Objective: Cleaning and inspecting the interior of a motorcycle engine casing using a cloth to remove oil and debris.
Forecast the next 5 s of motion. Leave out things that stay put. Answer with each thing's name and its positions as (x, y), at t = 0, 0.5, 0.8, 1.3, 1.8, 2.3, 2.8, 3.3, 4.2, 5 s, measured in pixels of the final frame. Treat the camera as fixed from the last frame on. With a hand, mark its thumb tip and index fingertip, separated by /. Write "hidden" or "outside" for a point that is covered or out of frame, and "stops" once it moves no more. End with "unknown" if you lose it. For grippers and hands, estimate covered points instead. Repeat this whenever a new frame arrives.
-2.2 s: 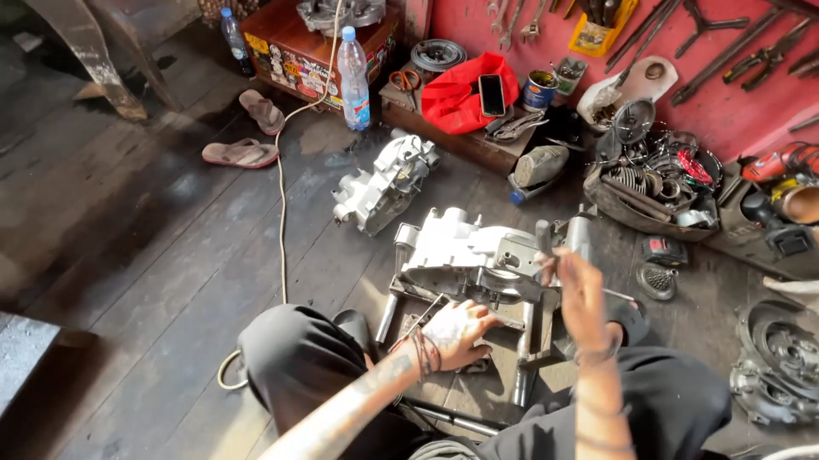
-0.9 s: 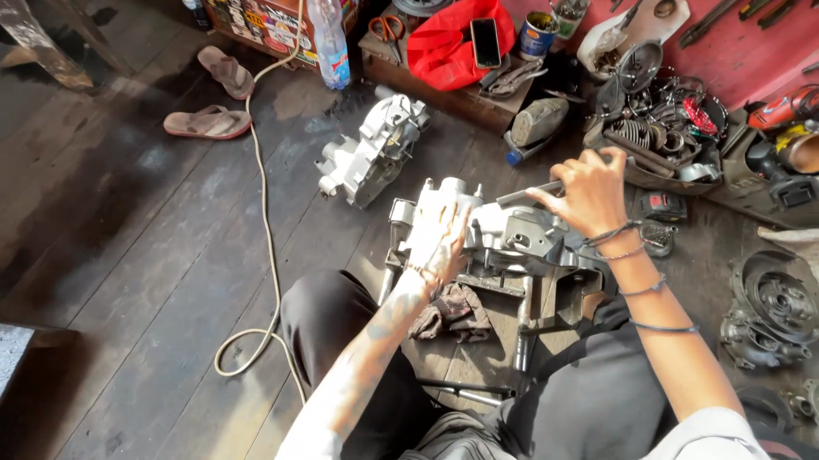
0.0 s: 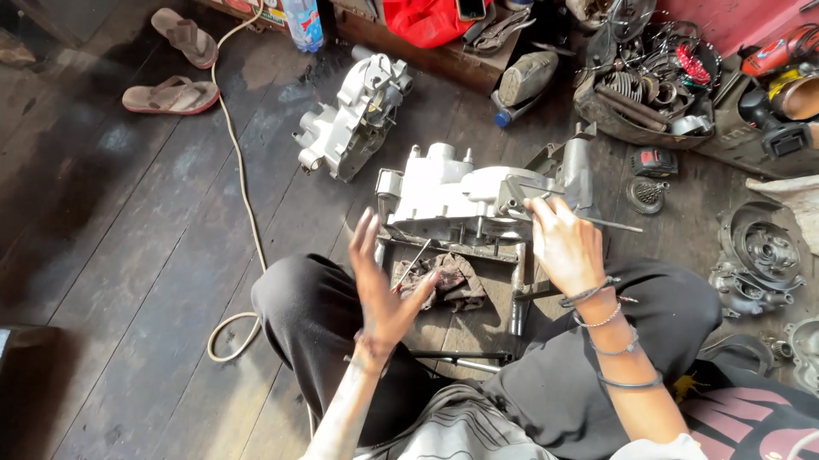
dark metal hand file: (548, 192) (535, 201) (544, 205) (530, 220) (547, 218) (544, 236) (537, 237) (545, 215) (547, 211) (557, 196)
left hand: (442, 268)/(382, 214) (423, 209)/(378, 198) (399, 206)/(379, 229) (385, 209)/(409, 214) (384, 208)/(412, 216) (383, 206)/(408, 212) (387, 213)/(370, 230) (449, 234)/(414, 227) (446, 199)/(435, 221) (444, 187)/(444, 204)
right hand: (537, 217)/(526, 209) (541, 218)/(533, 210) (547, 221)/(536, 213) (530, 235)/(529, 209) (538, 220)/(532, 207) (537, 238)/(533, 225) (543, 254)/(536, 241) (546, 220)/(543, 213) (532, 213)/(545, 202) (556, 201)/(558, 199)

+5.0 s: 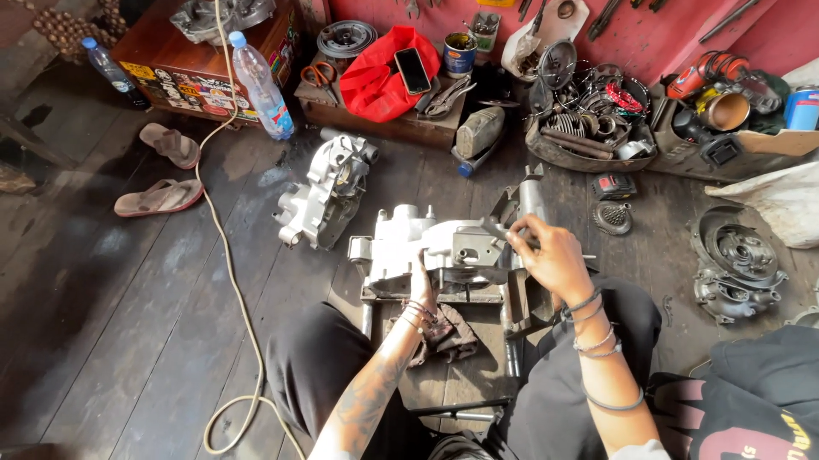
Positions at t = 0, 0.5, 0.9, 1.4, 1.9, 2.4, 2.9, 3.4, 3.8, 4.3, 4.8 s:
dark metal hand file: (512, 234) (481, 210) (456, 165) (445, 178) (450, 182) (485, 173) (511, 212) (521, 242) (481, 315) (453, 296) (459, 275)
left hand: (417, 240)/(422, 254) (431, 237)/(435, 245) (444, 245)/(443, 257) (402, 250)/(434, 250) (392, 243)/(433, 250) (401, 245)/(427, 250) (435, 247)/(437, 255) (438, 250)/(438, 253) (437, 250)/(432, 250) (440, 253)/(428, 254) (437, 243)/(431, 255)
right hand: (511, 239)/(514, 236) (449, 237)/(465, 218) (437, 239)/(446, 206) (434, 236)/(440, 207) (434, 256)/(442, 227) (452, 239)/(472, 212) (467, 232)/(488, 219) (512, 245)/(511, 227) (480, 327)/(489, 307) (455, 305)/(451, 288) (458, 273)/(453, 266)

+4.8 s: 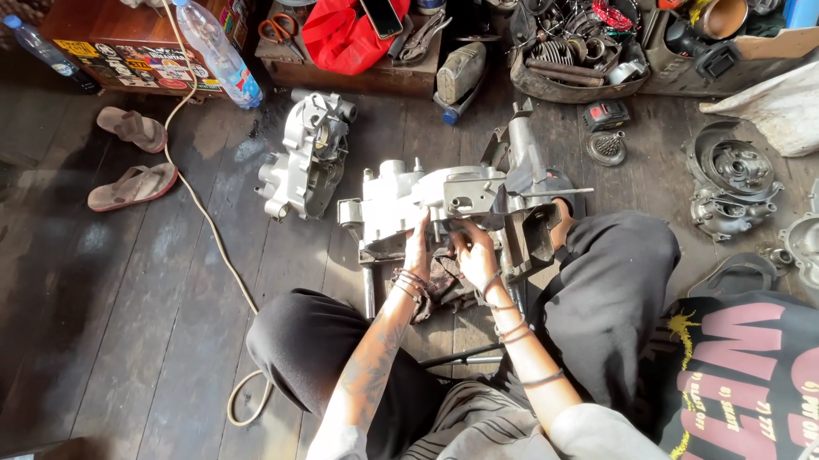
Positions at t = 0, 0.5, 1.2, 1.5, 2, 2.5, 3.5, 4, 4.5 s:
dark metal hand file: (456, 231) (455, 246) (455, 254) (445, 282) (444, 268) (431, 260) (447, 261) (447, 259) (455, 265)
left hand: (430, 201)/(426, 214) (431, 203)/(430, 216) (431, 209)/(421, 224) (431, 211)/(418, 227) (419, 217)/(423, 226) (428, 212)/(423, 223) (427, 215)/(425, 230) (428, 217)/(421, 231) (428, 222)/(423, 230)
right hand: (455, 229)/(449, 222) (455, 260)/(451, 245) (454, 264)/(448, 248) (448, 287)/(441, 282) (452, 247)/(449, 242) (447, 246)/(446, 239) (453, 244)/(444, 244) (447, 249)/(437, 251) (460, 248)/(456, 243)

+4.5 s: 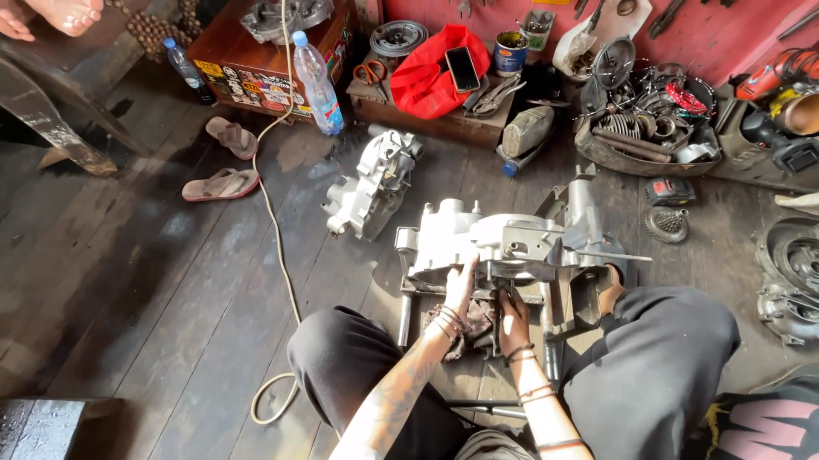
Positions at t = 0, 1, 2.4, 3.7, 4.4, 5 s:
dark metal hand file: (495, 307) (490, 296) (561, 281) (528, 312) (518, 316) (513, 312)
left hand: (476, 260)/(469, 268) (478, 256)/(465, 266) (446, 252)/(466, 263) (435, 260)/(463, 264) (483, 323)/(478, 321) (458, 301)/(456, 309)
right hand: (503, 291)/(499, 286) (493, 288)/(486, 286) (559, 287)/(556, 277) (533, 319)/(524, 312) (523, 321)/(516, 325) (518, 317)/(508, 319)

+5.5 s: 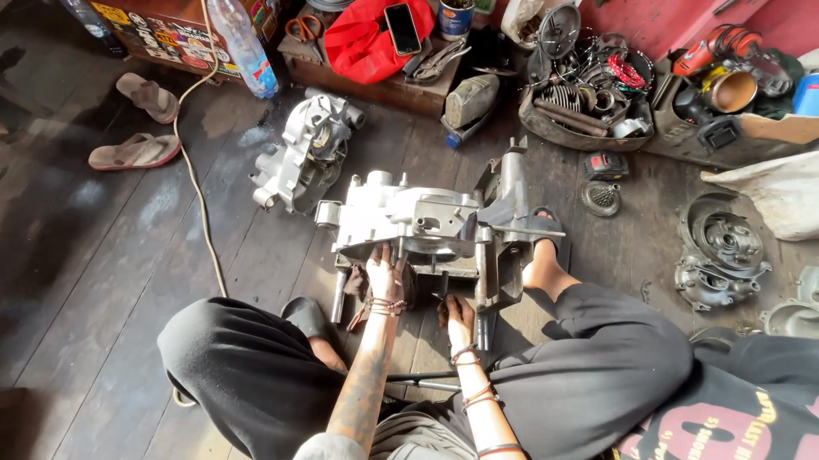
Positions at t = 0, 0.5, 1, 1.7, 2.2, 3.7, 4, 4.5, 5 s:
dark metal hand file: (444, 290) (440, 291) (434, 287) (437, 288) (440, 285) (433, 297) (432, 290) (428, 295) (430, 306)
dirty brown rag: (390, 284) (404, 273) (413, 283) (404, 286) (400, 280) (412, 263) (415, 264) (375, 283) (362, 296)
left hand: (386, 240)/(386, 238) (380, 247)/(396, 254) (378, 244)/(401, 253) (405, 240)/(397, 256) (393, 244)/(389, 241) (413, 233)/(413, 233) (417, 234)/(417, 240) (405, 226)/(404, 227) (404, 248)/(402, 244)
right hand: (449, 294)/(440, 306) (445, 295)/(435, 298) (437, 296)/(429, 299) (441, 295)/(433, 297) (445, 299)/(437, 299) (441, 301)/(435, 303) (438, 302)/(433, 302) (431, 300)/(430, 300) (429, 302)/(426, 303)

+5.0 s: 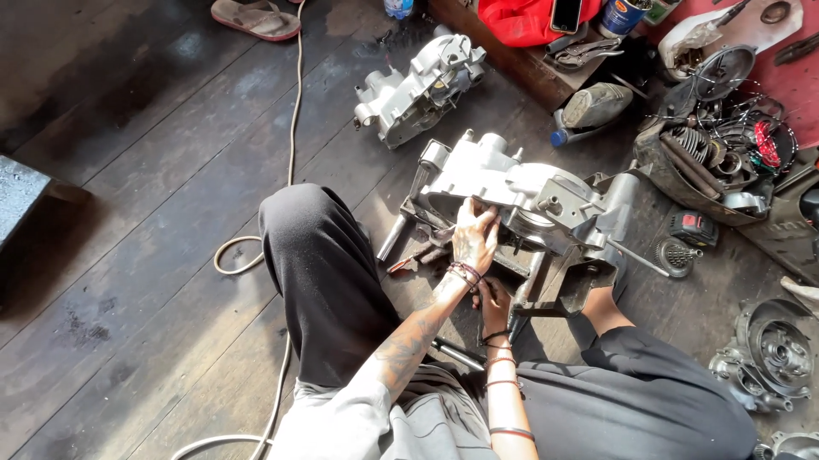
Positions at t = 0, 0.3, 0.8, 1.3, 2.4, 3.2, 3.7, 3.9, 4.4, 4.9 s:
dark metal hand file: (481, 284) (481, 281) (480, 289) (484, 291) (473, 274) (472, 277) (469, 273) (470, 277) stops
dirty brown rag: (442, 245) (437, 246) (443, 243) (444, 246) (467, 244) stops
left hand: (497, 218)/(497, 213) (492, 210)/(490, 210) (499, 219)/(498, 201) (506, 233)/(504, 213) (500, 210)/(495, 205) (506, 211)/(485, 209) (499, 215)/(482, 208) (492, 212)/(474, 208) (444, 223)/(472, 228) (444, 221)/(470, 225)

